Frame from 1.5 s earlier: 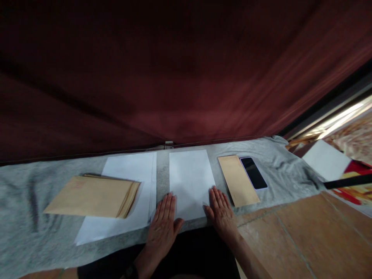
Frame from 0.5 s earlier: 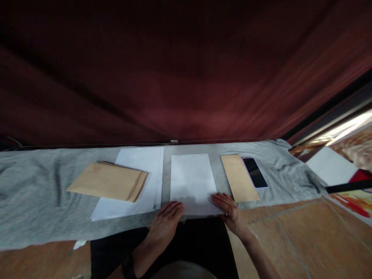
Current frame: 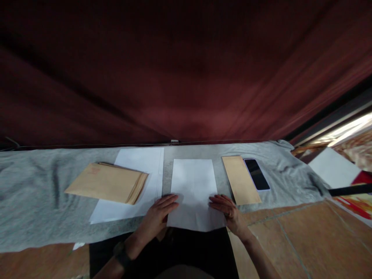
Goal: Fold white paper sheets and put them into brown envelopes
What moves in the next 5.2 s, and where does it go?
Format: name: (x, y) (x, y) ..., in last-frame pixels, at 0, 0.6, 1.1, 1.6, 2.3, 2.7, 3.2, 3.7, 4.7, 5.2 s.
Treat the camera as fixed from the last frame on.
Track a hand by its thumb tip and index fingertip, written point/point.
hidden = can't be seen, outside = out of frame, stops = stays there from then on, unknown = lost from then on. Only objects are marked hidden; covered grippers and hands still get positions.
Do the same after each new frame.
white paper sheet: (195, 193) (195, 180) (193, 176) stops
left hand: (166, 212)/(180, 207) (175, 189)/(175, 191) (175, 176)/(173, 182) (176, 174)/(171, 176) (176, 173)/(172, 176) (176, 173)/(172, 175) (177, 172)/(174, 170) (192, 175)/(189, 164) (185, 176)/(180, 165) (199, 174)/(196, 163)
right hand: (220, 210)/(210, 204) (216, 189)/(213, 193) (212, 176)/(213, 180) (212, 175)/(214, 179) (211, 173)/(214, 172) (200, 174)/(202, 163) (194, 177)/(196, 166) (197, 177)/(198, 166) (201, 173)/(207, 162) (203, 173)/(208, 162)

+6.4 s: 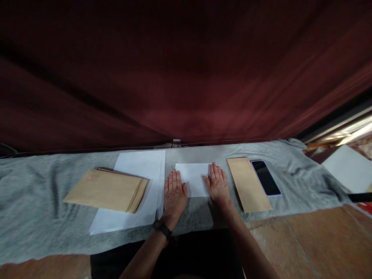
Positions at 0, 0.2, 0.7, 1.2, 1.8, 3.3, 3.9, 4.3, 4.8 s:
white paper sheet: (197, 180) (196, 180) (196, 181) (196, 184) (195, 185) (197, 184) (199, 184) (198, 183) (211, 161)
left hand: (184, 185)/(178, 174) (180, 191)/(177, 179) (179, 192)/(173, 177) (179, 197)/(174, 179) (178, 192)/(175, 178) (192, 184)/(188, 171) (192, 191)/(187, 176) (192, 191)/(186, 176) (173, 187)/(167, 171)
right hand: (205, 178)/(210, 166) (205, 178)/(211, 166) (205, 178)/(211, 167) (201, 190)/(203, 177) (203, 186)/(203, 173) (203, 179)/(206, 166) (212, 181)/(216, 169) (216, 183)/(221, 177) (233, 174)/(232, 169)

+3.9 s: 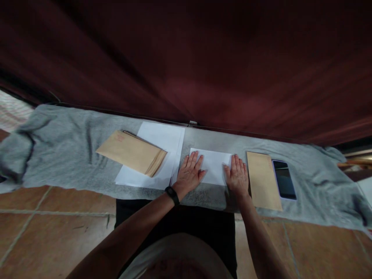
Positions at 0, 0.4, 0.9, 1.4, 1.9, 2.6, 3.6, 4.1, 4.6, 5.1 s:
white paper sheet: (212, 167) (212, 167) (237, 147) (210, 174) stops
left hand: (205, 172)/(202, 157) (205, 172)/(202, 157) (191, 163)/(187, 147) (211, 178)/(217, 168) (213, 169)/(217, 159) (209, 169)/(212, 157) (205, 188)/(210, 173) (195, 189)/(196, 173) (197, 201)/(202, 185) (207, 169)/(208, 157)
right hand: (226, 168)/(233, 158) (229, 171)/(235, 167) (260, 166)/(258, 161) (215, 199)/(206, 189) (211, 202)/(207, 187) (211, 169)/(213, 157) (208, 189)/(214, 173) (221, 190)/(226, 177) (216, 200)/(222, 185) (213, 166)/(215, 155)

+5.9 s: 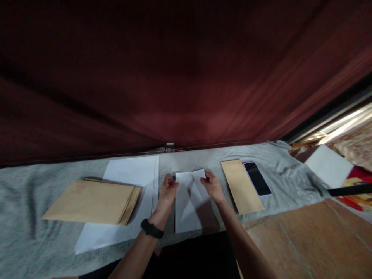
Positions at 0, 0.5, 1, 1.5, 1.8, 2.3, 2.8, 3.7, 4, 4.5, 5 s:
white paper sheet: (193, 200) (196, 164) (193, 198) (192, 203) (192, 204) (193, 202) (192, 206) (193, 197) (192, 194) stops
left hand: (177, 183)/(174, 175) (179, 174)/(179, 171) (167, 222)/(186, 216) (205, 204)/(211, 193) (195, 194)/(200, 182) (183, 219)/(189, 203) (169, 235)/(186, 225) (176, 207)/(178, 209) (175, 200)/(176, 202) (175, 194)/(174, 196) (176, 193)/(174, 194)
right hand: (201, 178)/(199, 178) (215, 167)/(212, 166) (212, 221)/(199, 211) (211, 228)/(197, 217) (212, 229)/(197, 216) (209, 231)/(198, 216) (210, 236)/(201, 221) (212, 204)/(210, 208) (208, 195)/(208, 199) (207, 190)/(208, 193) (207, 189)/(207, 190)

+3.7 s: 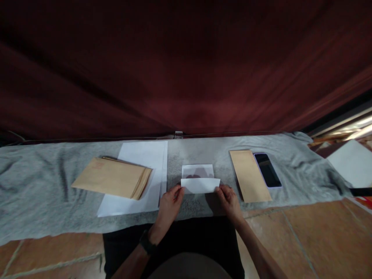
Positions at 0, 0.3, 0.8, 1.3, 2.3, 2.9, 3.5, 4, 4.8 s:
left hand: (183, 188)/(184, 190) (182, 182)/(183, 185) (182, 177)/(181, 179) (183, 176)/(181, 178) (184, 176)/(182, 177) (203, 184)/(199, 169) (195, 182)/(192, 168) (190, 181)/(187, 167) (191, 188)/(188, 173)
right hand: (217, 189)/(215, 193) (214, 181)/(213, 185) (213, 176)/(214, 179) (213, 175)/(214, 176) (198, 183)/(200, 170) (200, 185)/(198, 171) (202, 182)/(205, 168) (205, 182)/(207, 168) (210, 181)/(212, 168)

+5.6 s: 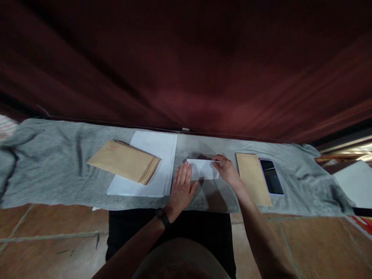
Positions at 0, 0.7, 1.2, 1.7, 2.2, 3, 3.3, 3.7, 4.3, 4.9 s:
white paper sheet: (203, 169) (205, 179) (204, 180) (204, 181) (206, 180) (209, 169) (203, 180) stops
left hand: (195, 182)/(191, 166) (206, 184)/(208, 171) (201, 181)/(202, 168) (199, 181)/(192, 166) (199, 184)/(199, 170) (193, 176)/(201, 174) (187, 195)/(198, 190) (201, 190)/(203, 176) (203, 187)/(201, 172) (191, 185)/(191, 171)
right hand: (215, 162)/(211, 162) (214, 189)/(209, 177) (203, 184)/(207, 171) (211, 185)/(218, 173) (215, 177)/(213, 168) (221, 182)/(213, 180) (215, 199)/(209, 194) (202, 190)/(200, 176) (208, 186)/(210, 173) (213, 187)/(217, 174)

